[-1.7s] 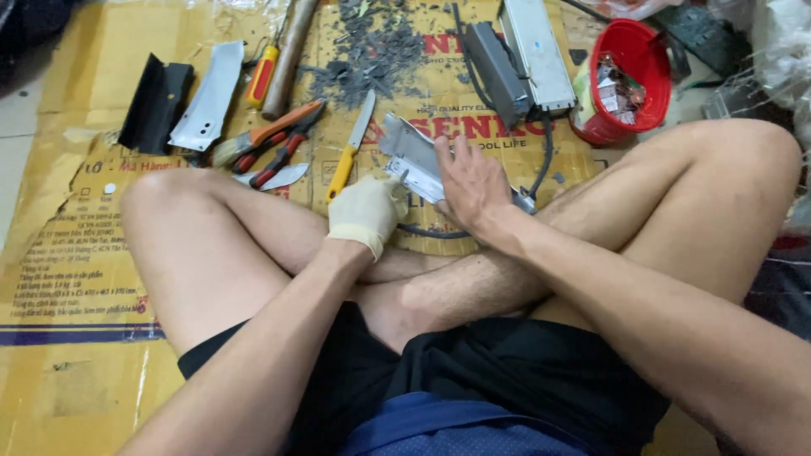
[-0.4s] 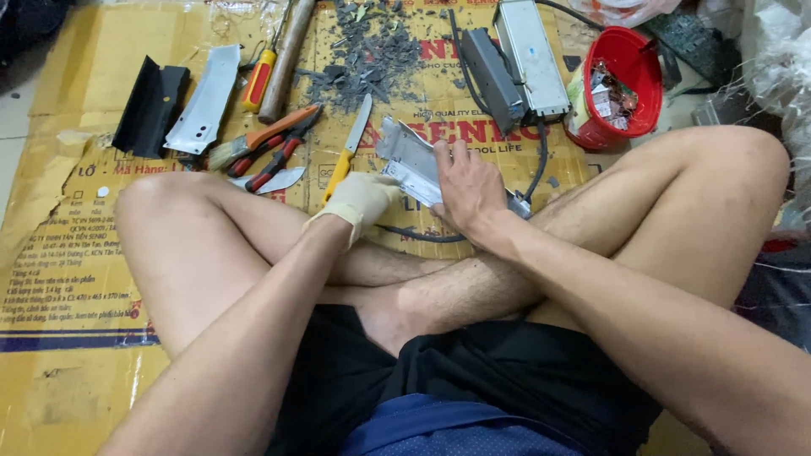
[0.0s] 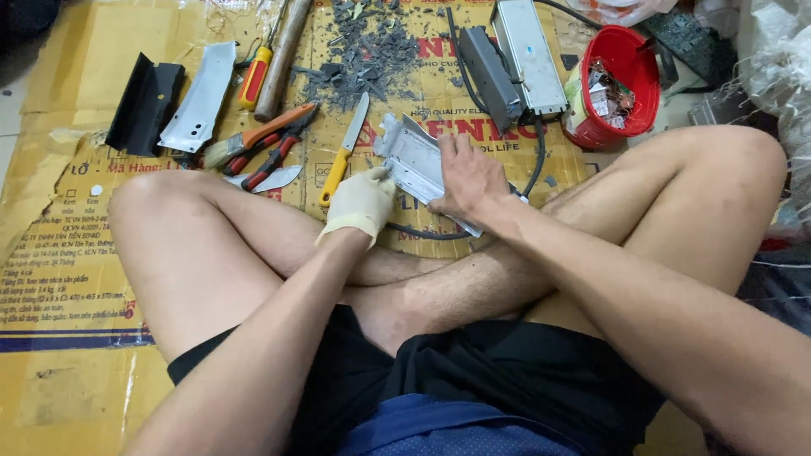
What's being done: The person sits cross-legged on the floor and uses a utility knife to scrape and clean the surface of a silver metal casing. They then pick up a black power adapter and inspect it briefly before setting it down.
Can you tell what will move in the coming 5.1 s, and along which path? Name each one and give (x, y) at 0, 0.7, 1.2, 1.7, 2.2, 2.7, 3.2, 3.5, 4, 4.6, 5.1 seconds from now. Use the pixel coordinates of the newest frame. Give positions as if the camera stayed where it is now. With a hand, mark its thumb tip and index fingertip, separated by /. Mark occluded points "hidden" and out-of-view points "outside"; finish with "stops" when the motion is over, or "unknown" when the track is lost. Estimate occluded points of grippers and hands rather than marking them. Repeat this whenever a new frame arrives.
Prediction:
left hand: (392, 184)/(393, 176) (382, 169)/(385, 166) (395, 185)/(400, 184) (389, 209)/(394, 207) (380, 190)/(382, 194) (377, 193)/(375, 183) (380, 187)/(377, 183) (377, 191)/(378, 192) (381, 187)/(376, 189) (378, 184)/(383, 194) (372, 181)/(375, 195)
right hand: (434, 201)/(446, 144) (432, 201)/(443, 146) (433, 200)/(444, 145) (436, 199)/(440, 141) (438, 199)/(438, 142) (438, 196)/(445, 139) (435, 198)/(439, 141) (435, 199)/(440, 141) (437, 198)/(442, 141) (424, 191)/(434, 164) (431, 249)/(460, 252)

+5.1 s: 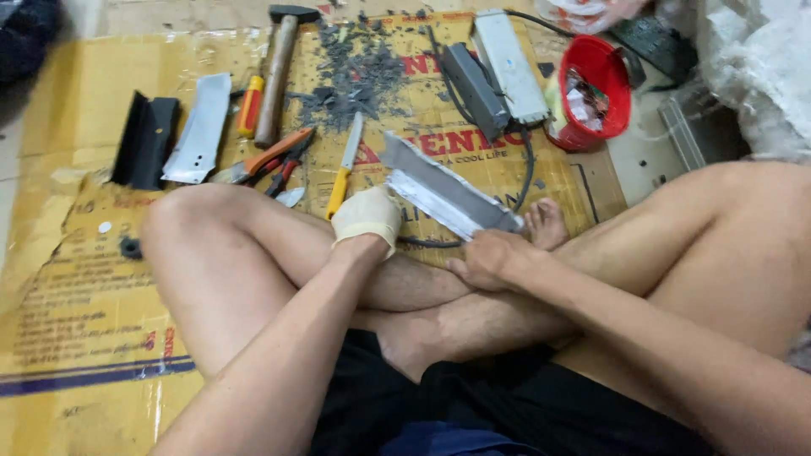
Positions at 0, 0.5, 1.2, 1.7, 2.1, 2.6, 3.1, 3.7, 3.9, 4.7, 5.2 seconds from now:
silver metal casing: (450, 193) (449, 193) (479, 154) (477, 154) (486, 125) (492, 118) (495, 119) (492, 120) (501, 118) stops
small wooden-handled screwdriver: hidden hidden (386, 191) (413, 216) stops
orange-handled paintbrush: (260, 160) (260, 160) (260, 160) (260, 160) (314, 158) (484, 238) (509, 208) (450, 139) (432, 153) (402, 158) (434, 224)
yellow-handled knife: (345, 167) (345, 167) (362, 161) (358, 168) stops
black power cable: (518, 205) (518, 205) (459, 185) (451, 204) (480, 170) (515, 131) (531, 129) (530, 135) (516, 140) stops
left hand: (389, 199)/(390, 212) (385, 212)/(380, 224) (375, 199)/(373, 201) (347, 179)/(336, 169) (309, 170)/(296, 163) (466, 224)/(470, 231) (490, 201)/(489, 200) (445, 150)/(452, 147) (427, 166)/(439, 161) (379, 158)/(393, 152) (415, 209)/(428, 201)
right hand: (449, 264)/(475, 265) (429, 263)/(484, 255) (454, 227)/(464, 201) (459, 218)/(468, 211) (498, 147)/(505, 146) (514, 148)/(522, 138) (524, 138)/(530, 137) (525, 139)/(544, 122) (513, 147)/(538, 119) stops

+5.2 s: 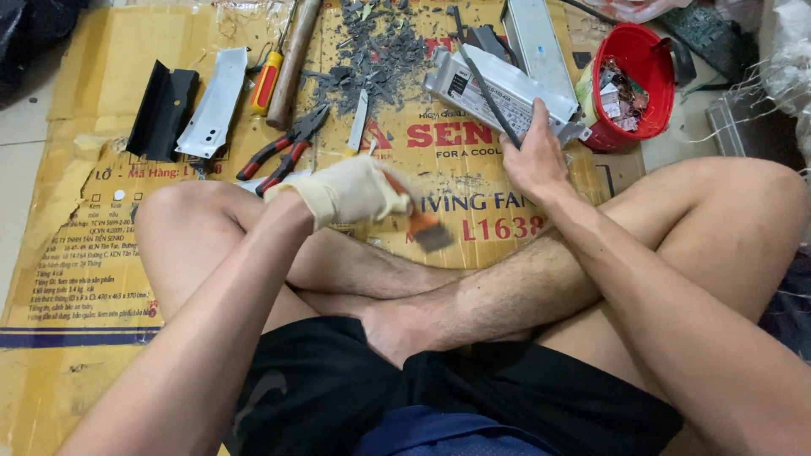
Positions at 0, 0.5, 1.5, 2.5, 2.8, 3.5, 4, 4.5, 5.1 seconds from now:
silver metal casing: (502, 96) (496, 99) (487, 97) (450, 184) (461, 191) (447, 198) (465, 182) stops
small wooden-handled screwdriver: (366, 218) (366, 218) (366, 218) (336, 215) (375, 235) (394, 236) (400, 223) (392, 224) (393, 221)
orange-handled paintbrush: (416, 218) (393, 139) (244, 155) (276, 166) stops
black power cable: (508, 132) (515, 132) (550, 201) stops
left hand: (398, 201)/(414, 192) (384, 144)/(391, 145) (328, 183)/(301, 171) (362, 199)/(355, 202) (385, 213)/(383, 214) (391, 234)/(388, 233) (398, 218)/(401, 200) stops
right hand: (507, 136)/(535, 100) (510, 128)/(539, 101) (488, 126)/(508, 100) (435, 211)/(463, 151) (454, 208)/(469, 154) (453, 200)/(455, 175) (478, 172)/(476, 170) (471, 196)/(472, 193) (474, 192)/(473, 190)

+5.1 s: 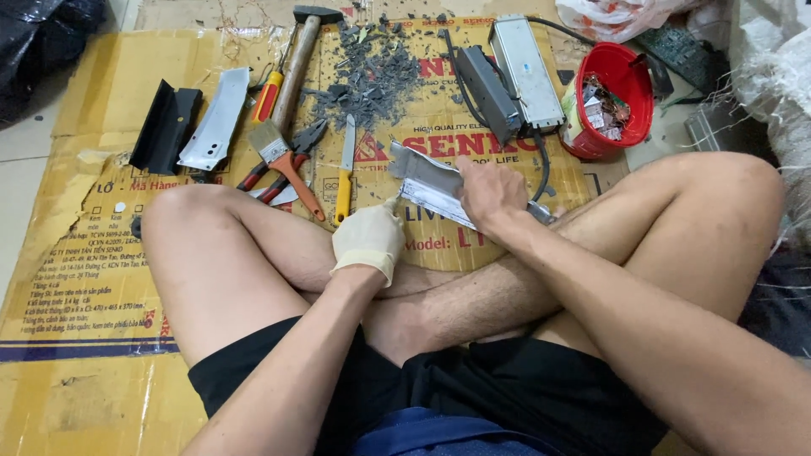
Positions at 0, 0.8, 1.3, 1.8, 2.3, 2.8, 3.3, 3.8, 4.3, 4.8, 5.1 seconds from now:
left hand: (393, 218)/(397, 205) (395, 213)/(396, 216) (395, 216)/(395, 214) (395, 217)/(395, 204) (396, 216)/(398, 209) (399, 220)/(397, 213) (395, 217)/(396, 213) (391, 213)/(396, 211) (387, 216)/(396, 201) (396, 207)/(400, 195) (394, 201)/(400, 189)

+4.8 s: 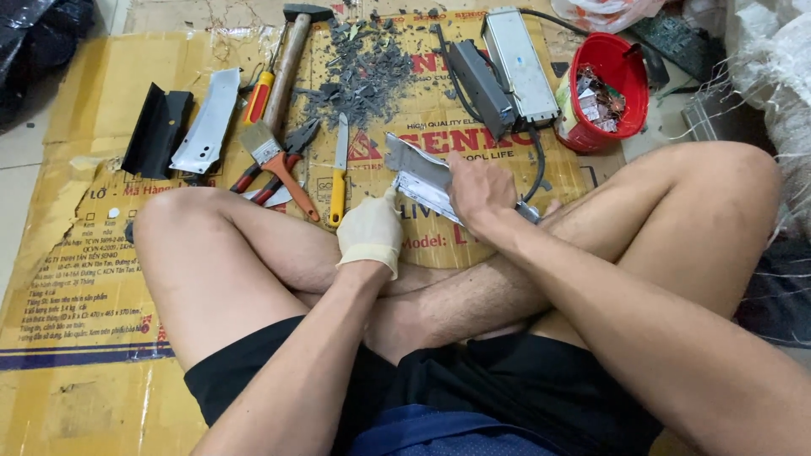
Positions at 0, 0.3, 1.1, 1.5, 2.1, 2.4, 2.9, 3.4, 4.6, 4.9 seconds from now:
silver metal casing: (447, 181) (448, 186) (449, 186) (448, 188) (433, 176) (434, 192) (417, 192) (420, 209) (436, 217) (433, 220)
small wooden-handled screwdriver: (392, 189) (394, 186) (388, 201) (389, 195) (368, 176) (371, 165) (407, 210) (411, 191) hidden hidden
left hand: (391, 208)/(395, 195) (389, 202)/(395, 190) (387, 212)/(393, 199) (381, 204)/(381, 207) (367, 188)/(369, 180) (375, 177)/(380, 171) (404, 219)/(411, 204) (408, 194)/(406, 191) (459, 206)/(443, 201) (455, 206)/(449, 207)
right hand: (462, 194)/(461, 191) (462, 191)/(460, 192) (462, 191)/(462, 197) (463, 191)/(460, 195) (441, 171)/(458, 171) (441, 183)/(446, 198) (472, 183)/(457, 166) (438, 229)/(436, 220) (462, 221)/(447, 217) (465, 217)/(440, 202)

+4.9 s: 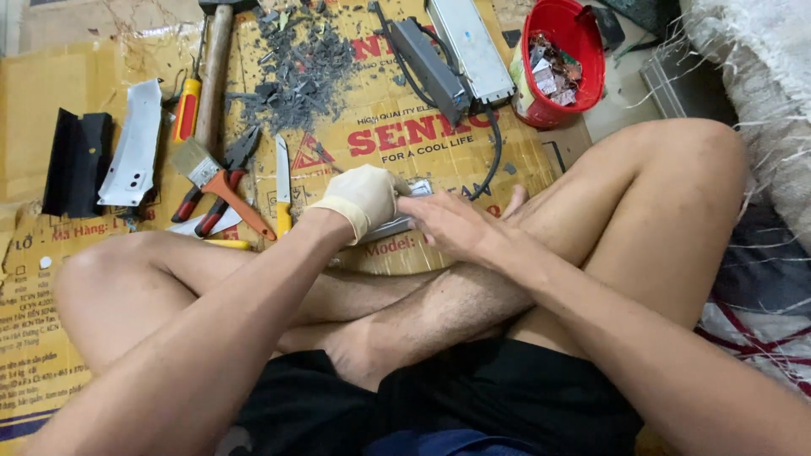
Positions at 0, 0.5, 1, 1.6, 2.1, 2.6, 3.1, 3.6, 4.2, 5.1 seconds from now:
silver metal casing: (384, 220) (380, 224) (382, 222) (385, 224) (381, 225) (378, 229) (378, 231) (379, 228) (376, 226) (385, 187)
small wooden-handled screwdriver: hidden (392, 193) (397, 192) hidden hidden hidden hidden hidden hidden (314, 178)
left hand: (405, 202)/(400, 202) (396, 202)/(397, 199) (398, 198)/(394, 199) (396, 194)/(392, 193) (399, 201)/(392, 199) (403, 206)/(399, 204) (402, 207)/(400, 203) (402, 205)/(403, 202) (389, 196)/(394, 197) (317, 195)/(322, 187)
right hand: (416, 213)/(388, 200) (414, 215)/(385, 201) (416, 218)/(392, 211) (415, 221)/(399, 218) (415, 221)/(401, 218) (418, 221)/(394, 212) (418, 222)/(391, 206) (416, 221)/(390, 208) (416, 221)/(386, 202) (387, 224)/(400, 233)

